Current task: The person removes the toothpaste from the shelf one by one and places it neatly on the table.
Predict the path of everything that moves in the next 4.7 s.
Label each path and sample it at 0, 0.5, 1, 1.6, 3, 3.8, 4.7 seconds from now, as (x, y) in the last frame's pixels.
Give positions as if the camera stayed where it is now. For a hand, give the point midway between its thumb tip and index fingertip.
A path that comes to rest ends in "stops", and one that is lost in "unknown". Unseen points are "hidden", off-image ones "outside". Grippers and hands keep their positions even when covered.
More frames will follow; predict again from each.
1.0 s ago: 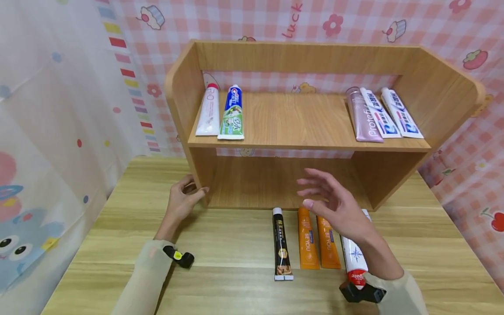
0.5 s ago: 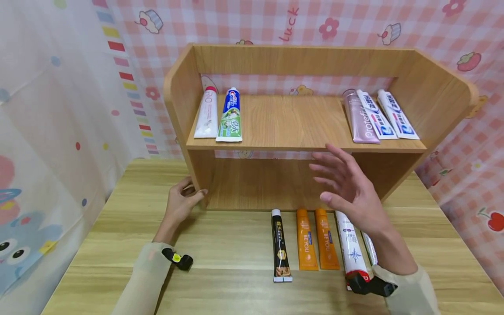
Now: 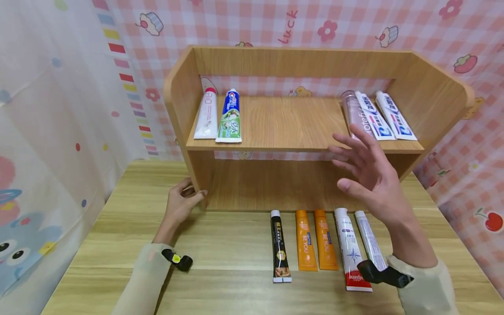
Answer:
metallic pink Protefix tube: (355, 116) (355, 116) (355, 116) (355, 116) (335, 120) stops
right hand: (339, 154) (363, 128) (363, 109) (359, 97) (325, 113) (330, 111) (338, 113)

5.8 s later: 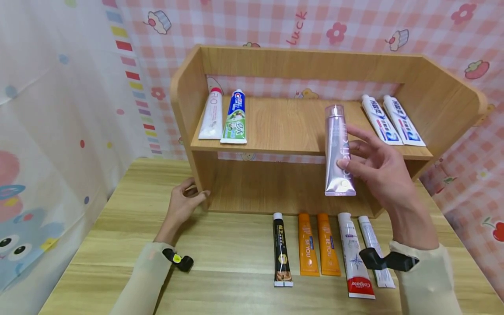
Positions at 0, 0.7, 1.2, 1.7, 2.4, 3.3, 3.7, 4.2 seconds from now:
metallic pink Protefix tube: (338, 151) (326, 172) (313, 189) (298, 206) (278, 221) (253, 244) (246, 247) (246, 249)
right hand: (338, 144) (328, 166) (313, 182) (296, 196) (277, 210) (252, 232) (248, 236) (248, 237)

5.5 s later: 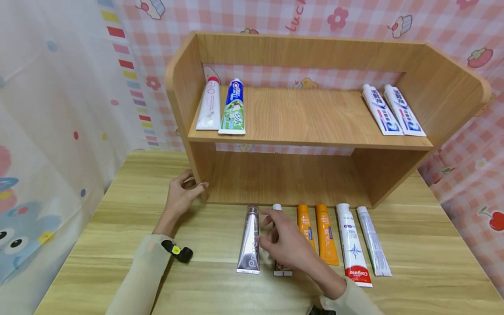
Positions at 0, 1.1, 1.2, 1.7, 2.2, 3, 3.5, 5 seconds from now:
right hand: (257, 222) (295, 185) (298, 184) (310, 177) (317, 173) (335, 164) (366, 145) (391, 100)

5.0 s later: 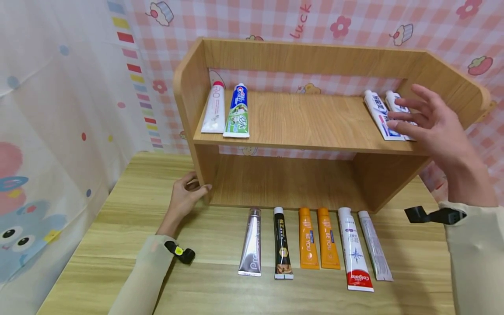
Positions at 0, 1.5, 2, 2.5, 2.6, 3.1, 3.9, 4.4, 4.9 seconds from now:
white and blue toothpaste tube: (383, 116) (370, 114) (367, 120) (364, 115) (362, 114) (361, 114) (359, 125) (353, 140) (345, 155)
right hand: (392, 105) (367, 106) (359, 113) (359, 112) (358, 113) (357, 116) (356, 128) (352, 143) (344, 158)

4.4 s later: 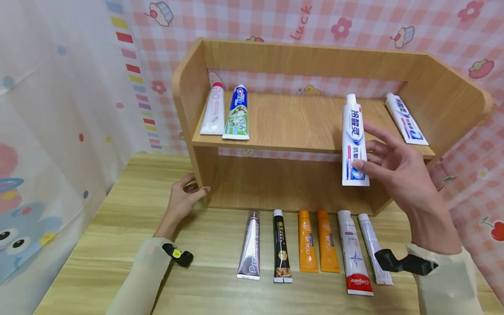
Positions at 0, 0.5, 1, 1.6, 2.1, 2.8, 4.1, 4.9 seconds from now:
white and blue toothpaste tube: (354, 143) (346, 157) (333, 175) (306, 198) (284, 209) (258, 223) (225, 238) (224, 242)
right hand: (352, 146) (345, 160) (331, 178) (305, 198) (284, 208) (260, 220) (228, 235) (228, 242)

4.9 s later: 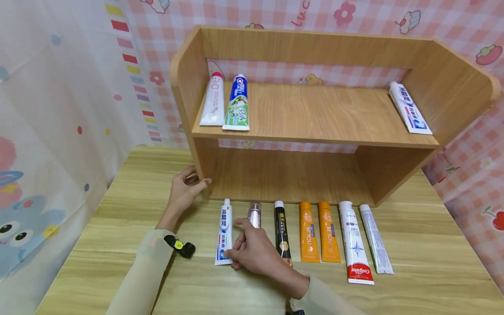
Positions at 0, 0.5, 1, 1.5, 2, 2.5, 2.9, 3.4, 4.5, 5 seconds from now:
right hand: (229, 234) (231, 238) (243, 223) (260, 210) (285, 193) (310, 180) (330, 169) (365, 154) (408, 99) (402, 88)

